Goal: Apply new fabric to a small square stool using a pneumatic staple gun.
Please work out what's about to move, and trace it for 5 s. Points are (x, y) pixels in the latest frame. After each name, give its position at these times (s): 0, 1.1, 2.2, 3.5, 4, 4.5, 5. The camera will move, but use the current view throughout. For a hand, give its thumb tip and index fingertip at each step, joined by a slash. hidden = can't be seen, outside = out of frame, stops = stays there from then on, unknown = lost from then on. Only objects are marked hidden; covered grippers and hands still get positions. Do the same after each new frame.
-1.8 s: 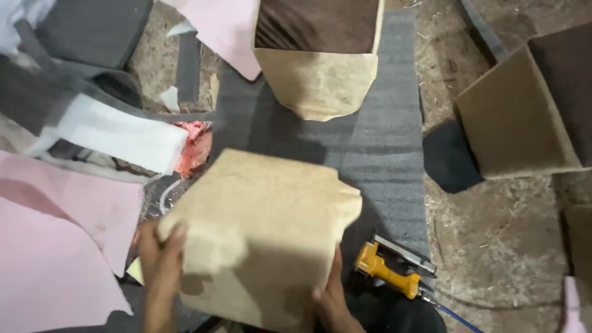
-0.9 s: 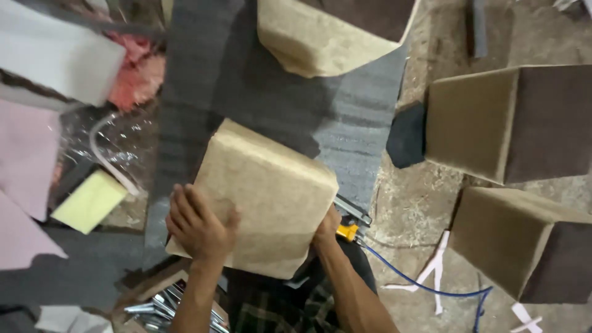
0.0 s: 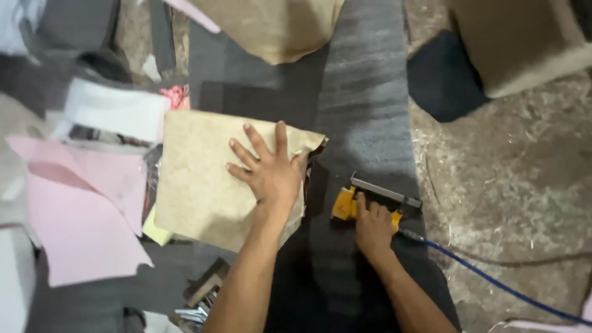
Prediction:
beige fabric-covered square stool: (231, 180) (226, 172) (243, 170) (242, 176) (232, 173) (211, 159) (217, 174)
yellow pneumatic staple gun: (370, 203) (364, 165) (340, 235) (349, 205) (396, 179) (386, 185) (386, 185)
left hand: (302, 159)/(281, 124) (321, 240)/(313, 239) (313, 219)/(313, 213) (301, 205)/(311, 202) (186, 133)/(176, 125) (138, 177)/(132, 166) (190, 180)/(160, 169)
right hand: (358, 225)/(367, 194) (359, 183)/(365, 170) (333, 242)/(323, 217) (339, 213)/(334, 192) (370, 191)/(377, 173) (301, 205)/(299, 193) (291, 160)/(280, 166)

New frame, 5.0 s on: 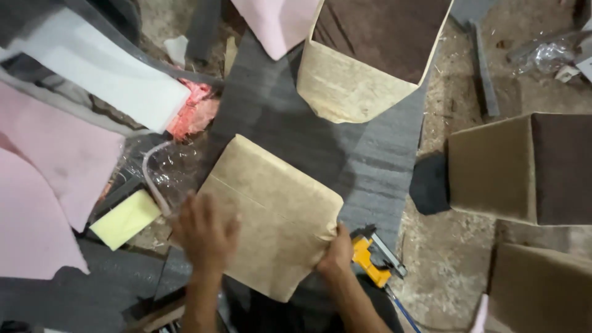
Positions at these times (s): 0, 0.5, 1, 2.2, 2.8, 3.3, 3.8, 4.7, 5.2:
beige fabric-covered square stool: (264, 217) (260, 214) (242, 198) (232, 210) (231, 174) (239, 171) (226, 183) (337, 180) (336, 144)
yellow pneumatic staple gun: (375, 256) (375, 256) (375, 256) (325, 247) (342, 280) (323, 285) (334, 277) hidden hidden
left hand: (233, 216)/(197, 192) (274, 209)/(235, 182) (328, 221)/(329, 190) (307, 239)/(310, 215) (287, 269)/(287, 258) (301, 260)/(299, 256) (286, 260)/(295, 259) (285, 275)/(240, 249) (255, 314)/(242, 303)
right hand: (336, 223)/(316, 220) (325, 227)/(318, 225) (329, 239)/(342, 233) (333, 269)/(326, 257) (341, 298)/(335, 279) (328, 304)/(318, 276) (333, 285)/(331, 265) unknown

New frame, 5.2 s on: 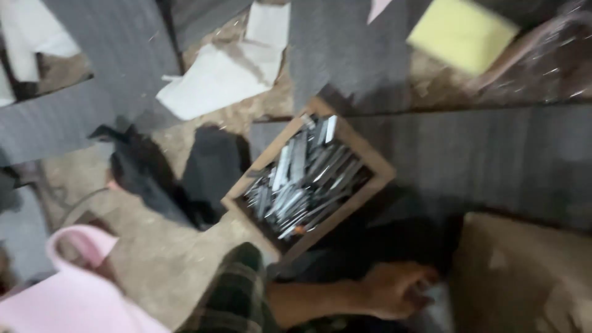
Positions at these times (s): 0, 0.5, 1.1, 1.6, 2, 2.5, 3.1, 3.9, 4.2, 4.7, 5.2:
beige fabric-covered square stool: (523, 277) (523, 277) (523, 277) (523, 277) (523, 277) outside outside stops
black lining fabric panel: (199, 180) (199, 180) (346, 288) outside outside outside outside outside outside outside outside
left hand: (419, 283)/(421, 260) (218, 161)/(232, 148) unknown

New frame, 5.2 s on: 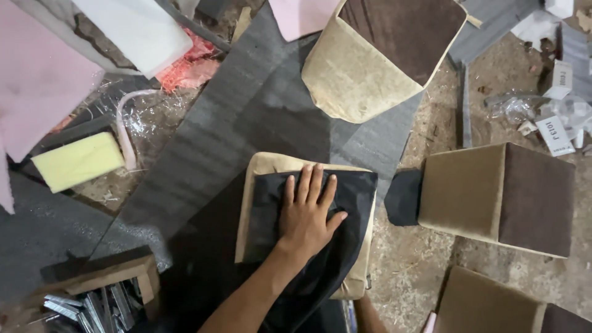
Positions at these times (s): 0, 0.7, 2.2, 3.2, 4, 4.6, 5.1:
beige fabric-covered square stool: (307, 227) (307, 227) (307, 227) (307, 227) (307, 227) (317, 239) (324, 258)
yellow pneumatic staple gun: (362, 245) (364, 184) outside stops
black lining fabric panel: (310, 231) (304, 225) (306, 247) (301, 231) (325, 271) (325, 240) (334, 248)
large black cloth: hidden hidden (230, 319) (258, 297) (231, 306) (230, 307) (116, 266)
left hand: (344, 213)/(332, 175) (345, 212)/(340, 179) (254, 265)/(231, 248) (337, 297)/(338, 290) outside/(370, 328) (336, 310)/(306, 293) (97, 299)/(93, 300)
right hand: (339, 269)/(350, 252) (374, 200)/(383, 193) (316, 307)/(305, 299) (337, 297)/(336, 298) outside (353, 268)/(384, 248) (361, 288)/(383, 261)

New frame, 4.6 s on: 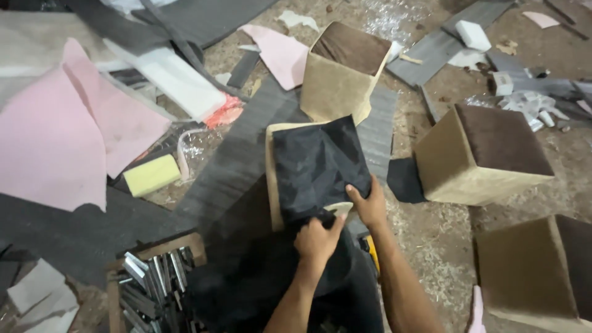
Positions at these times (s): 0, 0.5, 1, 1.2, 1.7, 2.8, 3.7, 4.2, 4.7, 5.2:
beige fabric-covered square stool: (316, 180) (319, 177) (319, 179) (313, 187) (308, 201) (302, 202) (287, 194) (282, 192) (296, 203) (304, 190)
yellow pneumatic staple gun: (371, 252) (371, 252) (371, 252) (371, 252) (371, 252) (371, 252) (403, 204) (355, 208) (383, 256) (383, 256)
black lining fabric panel: (319, 168) (322, 161) (322, 162) (314, 176) (310, 183) (304, 180) (301, 185) (297, 180) (301, 189) (308, 179)
large black cloth: (259, 277) (162, 259) (125, 278) stops
left hand: (342, 222)/(318, 226) (154, 242)/(149, 251) (289, 176)/(271, 166) (284, 189)/(264, 179) (271, 206)/(261, 201) (321, 244)/(322, 210) (320, 240)/(319, 223) (316, 238)/(316, 224) (276, 149)/(272, 144) (258, 183)/(237, 180)
right hand: (348, 188)/(370, 174) (351, 184)/(367, 173) (374, 188)/(360, 183) (369, 200)/(361, 194) (353, 204)/(355, 206) (360, 233)/(350, 217) (404, 220)/(401, 208) (366, 226)/(366, 214) (364, 267)/(372, 253) (350, 177)/(349, 185)

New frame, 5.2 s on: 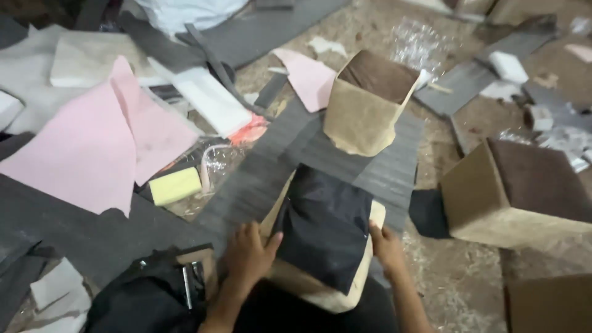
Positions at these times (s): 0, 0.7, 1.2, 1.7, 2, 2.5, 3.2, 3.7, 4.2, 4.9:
beige fabric-covered square stool: (319, 240) (304, 245) stops
yellow pneumatic staple gun: (401, 321) (401, 321) (401, 321) (401, 321) (401, 321) (418, 272) (403, 218) (417, 252) (405, 247) (312, 173)
black lining fabric panel: (324, 227) (315, 246) (311, 251) (303, 249) (305, 245) (305, 248) (307, 242) (311, 244) stops
left hand: (272, 229)/(250, 223) (299, 190)/(302, 174) (301, 201)/(301, 195) (354, 257)/(357, 222) (361, 264)/(358, 221) (367, 269)/(368, 228) (350, 251)/(353, 217) (299, 195)/(300, 179) (304, 187)/(303, 187) (295, 180)/(299, 175)
right hand: (368, 227)/(365, 234) (375, 228)/(379, 224) (366, 229)/(367, 230) (361, 230)/(364, 237) (385, 288)/(396, 291) (412, 288)/(410, 287) (405, 241)/(401, 227) (422, 271)/(421, 262) (412, 270)/(414, 257) (323, 193)/(328, 195)

